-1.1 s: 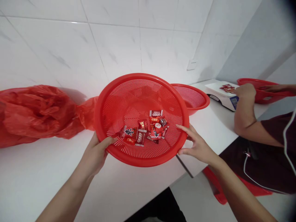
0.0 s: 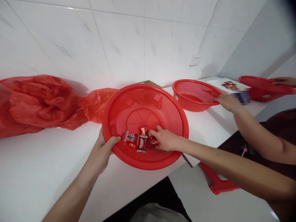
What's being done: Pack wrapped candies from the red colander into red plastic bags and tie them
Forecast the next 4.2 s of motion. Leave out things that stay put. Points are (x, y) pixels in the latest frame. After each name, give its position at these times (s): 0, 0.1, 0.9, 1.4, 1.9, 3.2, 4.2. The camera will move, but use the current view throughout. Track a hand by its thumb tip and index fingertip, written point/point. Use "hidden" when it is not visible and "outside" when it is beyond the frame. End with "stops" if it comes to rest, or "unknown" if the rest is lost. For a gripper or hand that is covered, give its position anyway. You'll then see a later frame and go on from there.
red plastic colander: (145, 126) (146, 126) (148, 127) (151, 129) (161, 129) stops
red plastic bag: (95, 105) (95, 105) (95, 105) (95, 105) (95, 105) (95, 105) (108, 105)
dark red Coco candy: (142, 143) (142, 143) (146, 143) (148, 145) (159, 147) stops
red candy with black character: (130, 138) (131, 137) (134, 138) (136, 139) (136, 127) stops
left hand: (123, 135)/(115, 120) (123, 135)/(115, 120) (125, 135)/(119, 121) (128, 135)/(121, 121) (133, 133)/(132, 125) (128, 138)/(125, 126) (114, 122)/(112, 120)
right hand: (157, 148)/(150, 136) (158, 142)/(153, 136) (163, 119)/(161, 110) (169, 144)/(155, 123) (174, 132)/(169, 122) (143, 128)/(135, 118) (153, 131)/(152, 126)

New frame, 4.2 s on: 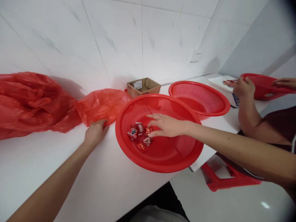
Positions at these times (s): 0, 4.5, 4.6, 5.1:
red plastic bag: (102, 107) (46, 180) (19, 203) (24, 198)
bunch of red and gold candies: hidden (121, 123) (69, 156) (79, 163)
left hand: (110, 124)/(108, 122) (13, 212)/outside (8, 220)/outside unknown
right hand: (152, 135)/(151, 129) (107, 130)/(107, 131) (65, 161)/(56, 155) unknown

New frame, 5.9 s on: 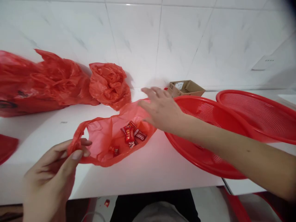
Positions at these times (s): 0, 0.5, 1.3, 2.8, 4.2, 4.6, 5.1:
red plastic bag: (118, 137) hidden (69, 107) (114, 128) (123, 130) (115, 129) (120, 129)
left hand: (82, 149)/(79, 142) outside (108, 75)/(107, 96) (96, 109)/(105, 117) (113, 119)/(112, 121) (97, 124)/(98, 127) (119, 124)/(120, 118)
right hand: (139, 118)/(135, 108) (149, 62)/(147, 51) (116, 84)/(118, 83) (133, 102)/(135, 103) (137, 117)/(140, 118) (141, 116)/(141, 118) (141, 114)/(141, 116)

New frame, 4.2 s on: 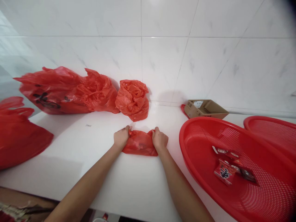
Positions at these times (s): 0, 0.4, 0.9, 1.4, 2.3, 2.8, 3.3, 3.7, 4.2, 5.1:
red plastic bag: (140, 143) (132, 139) (137, 140) (112, 134) (92, 125) stops
bundle of red plastic bags: (133, 99) (133, 99) (133, 99) (133, 99) (134, 100) (134, 107) (134, 113) (146, 109) (144, 110) (132, 97)
red plastic bag: hidden hidden hidden hidden hidden hidden hidden hidden (157, 73) (167, 104)
left hand: (131, 129)/(129, 130) (117, 132)/(116, 134) (137, 135)/(138, 130) (114, 125)/(112, 128) (136, 90)/(134, 88) (133, 88)/(131, 88) (132, 115)/(133, 97) (133, 106)/(134, 98) (138, 94)/(139, 95) (171, 97)/(169, 80)
right hand: (154, 131)/(155, 132) (157, 131)/(157, 132) (158, 129)/(157, 130) (160, 129)/(160, 128) (159, 129)/(158, 128) (157, 125)/(155, 124) (139, 113)/(139, 110) (153, 84)/(151, 87) (162, 49)/(159, 53) (185, 77)/(180, 68)

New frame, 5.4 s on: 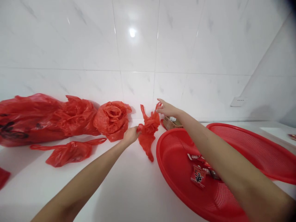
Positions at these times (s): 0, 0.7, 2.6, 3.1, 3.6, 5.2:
red plastic bag: (147, 133) (124, 137) hidden hidden (126, 195) (119, 200)
small crumpled red plastic bag: (154, 120) (150, 135) (154, 133) stops
red candy with black character: (198, 177) (198, 177) (198, 176) (198, 153) (148, 162) (132, 186)
left hand: (141, 131)/(140, 131) (106, 128)/(104, 127) unknown
right hand: (157, 111)/(157, 99) (160, 129)/(155, 127) (206, 183)/(190, 155) (199, 160)/(197, 155) (152, 173)/(152, 165) (167, 144)/(167, 142)

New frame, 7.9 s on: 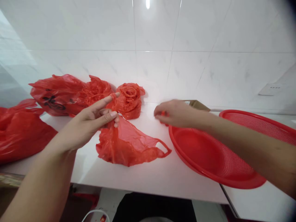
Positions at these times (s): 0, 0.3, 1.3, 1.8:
red plastic bag: (127, 145) (118, 133) (136, 132) (128, 134)
left hand: (115, 113)/(112, 94) (101, 99)/(98, 85) (99, 87)/(108, 93) (148, 110)/(147, 113)
right hand: (157, 118)/(155, 118) (150, 153)/(134, 139) (162, 81)/(161, 84) (136, 92)/(130, 88)

